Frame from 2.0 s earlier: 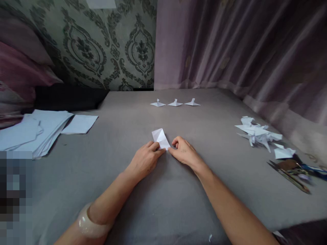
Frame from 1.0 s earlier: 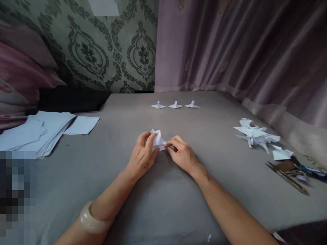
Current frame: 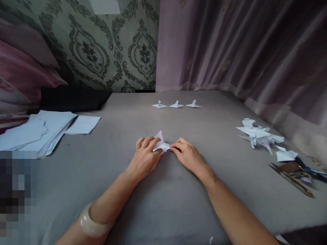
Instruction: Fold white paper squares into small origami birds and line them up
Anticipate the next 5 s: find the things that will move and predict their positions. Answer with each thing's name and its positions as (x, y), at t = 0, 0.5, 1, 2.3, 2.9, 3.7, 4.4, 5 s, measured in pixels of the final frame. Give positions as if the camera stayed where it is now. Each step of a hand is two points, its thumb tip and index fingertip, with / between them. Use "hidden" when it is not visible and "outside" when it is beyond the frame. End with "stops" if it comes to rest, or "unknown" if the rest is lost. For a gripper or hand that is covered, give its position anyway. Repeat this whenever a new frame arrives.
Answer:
left hand: (162, 153)/(163, 152) (157, 152)/(158, 155) (159, 147)/(158, 150) (160, 151)/(157, 140) (158, 145)/(156, 140) (160, 151)/(165, 152) (161, 154)/(167, 152) (157, 153)/(163, 155)
right hand: (172, 148)/(170, 149) (171, 151)/(169, 153) (170, 148)/(169, 151) (172, 155)/(164, 155) (172, 156)/(163, 154) (175, 148)/(173, 147) (176, 149)/(174, 147) (173, 149)/(175, 144)

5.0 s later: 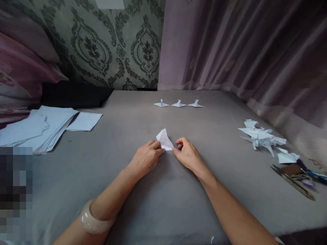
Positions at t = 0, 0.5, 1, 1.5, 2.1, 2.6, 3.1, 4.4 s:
partly folded white origami paper: (165, 140) (163, 140) (163, 141) (153, 139) (162, 145) (162, 142) stops
left hand: (159, 152)/(165, 154) (157, 151)/(161, 155) (153, 144)/(158, 141) (153, 148)/(156, 150) (163, 155)/(162, 156) (164, 150)/(161, 153) (164, 152)/(158, 137) (160, 155)/(163, 155)
right hand: (175, 148)/(177, 144) (174, 149)/(173, 141) (168, 152)/(165, 142) (171, 148)/(165, 145) (174, 151)/(170, 151) (174, 148)/(174, 150) (175, 155)/(169, 155) (182, 157)/(169, 157)

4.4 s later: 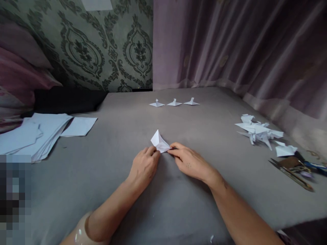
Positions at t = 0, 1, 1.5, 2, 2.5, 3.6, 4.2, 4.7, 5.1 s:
partly folded white origami paper: (160, 142) (161, 142) (161, 143) (161, 142) (157, 146) (161, 149) (164, 146) (155, 151) (155, 144)
left hand: (157, 156)/(160, 156) (158, 158)/(168, 152) (157, 159)/(166, 154) (156, 158)/(165, 156) (140, 144)/(145, 144) (154, 154)/(158, 148) (154, 152)/(159, 144) (153, 144)/(157, 142) (146, 136)/(151, 131)
right hand: (178, 156)/(166, 157) (170, 149)/(172, 143) (170, 149)/(173, 143) (177, 148)/(175, 142) (176, 146)/(169, 142) (166, 148)/(165, 144) (169, 145)/(169, 141) (180, 136)/(172, 136) (170, 143)/(166, 150)

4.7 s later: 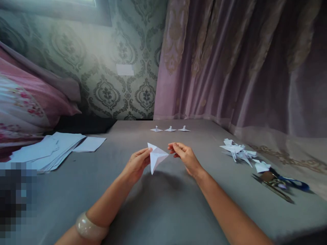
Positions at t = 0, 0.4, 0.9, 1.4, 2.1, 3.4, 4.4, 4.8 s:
partly folded white origami paper: (156, 157) (157, 150) (159, 152) (165, 147) (159, 155) (162, 154) (163, 160) (162, 161)
left hand: (156, 149)/(157, 150) (151, 143)/(154, 142) (160, 145)/(163, 145) (160, 148)/(160, 149) (156, 151)/(155, 150) (161, 156)/(162, 156) stops
right hand: (174, 143)/(169, 146) (167, 148)/(164, 157) (162, 151)/(159, 153) (172, 148)/(167, 149) (162, 157)/(161, 154) (166, 155)/(164, 155) (165, 156)/(164, 157) (165, 156)/(164, 158)

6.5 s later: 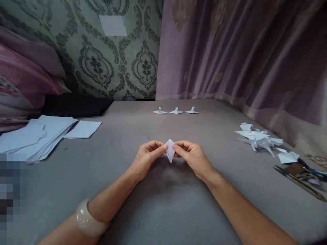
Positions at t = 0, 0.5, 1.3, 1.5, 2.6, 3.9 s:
partly folded white origami paper: (170, 150) (169, 146) (170, 146) (168, 144) (171, 145) (169, 147)

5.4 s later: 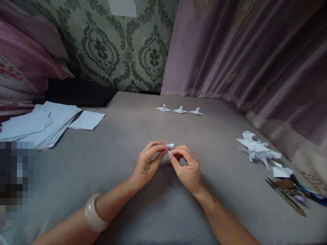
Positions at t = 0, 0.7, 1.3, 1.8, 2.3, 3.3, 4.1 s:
left hand: (165, 153)/(170, 150) (165, 156)/(168, 155) (167, 158)/(171, 156) (171, 156)/(172, 156) (171, 156)/(171, 156) (167, 150)/(167, 153) (163, 145)/(166, 151)
right hand: (172, 155)/(171, 155) (172, 162)/(171, 161) (172, 160)/(172, 155) (174, 158)/(171, 157) (174, 154)/(176, 148) (169, 152)/(167, 155) (170, 153)/(168, 156)

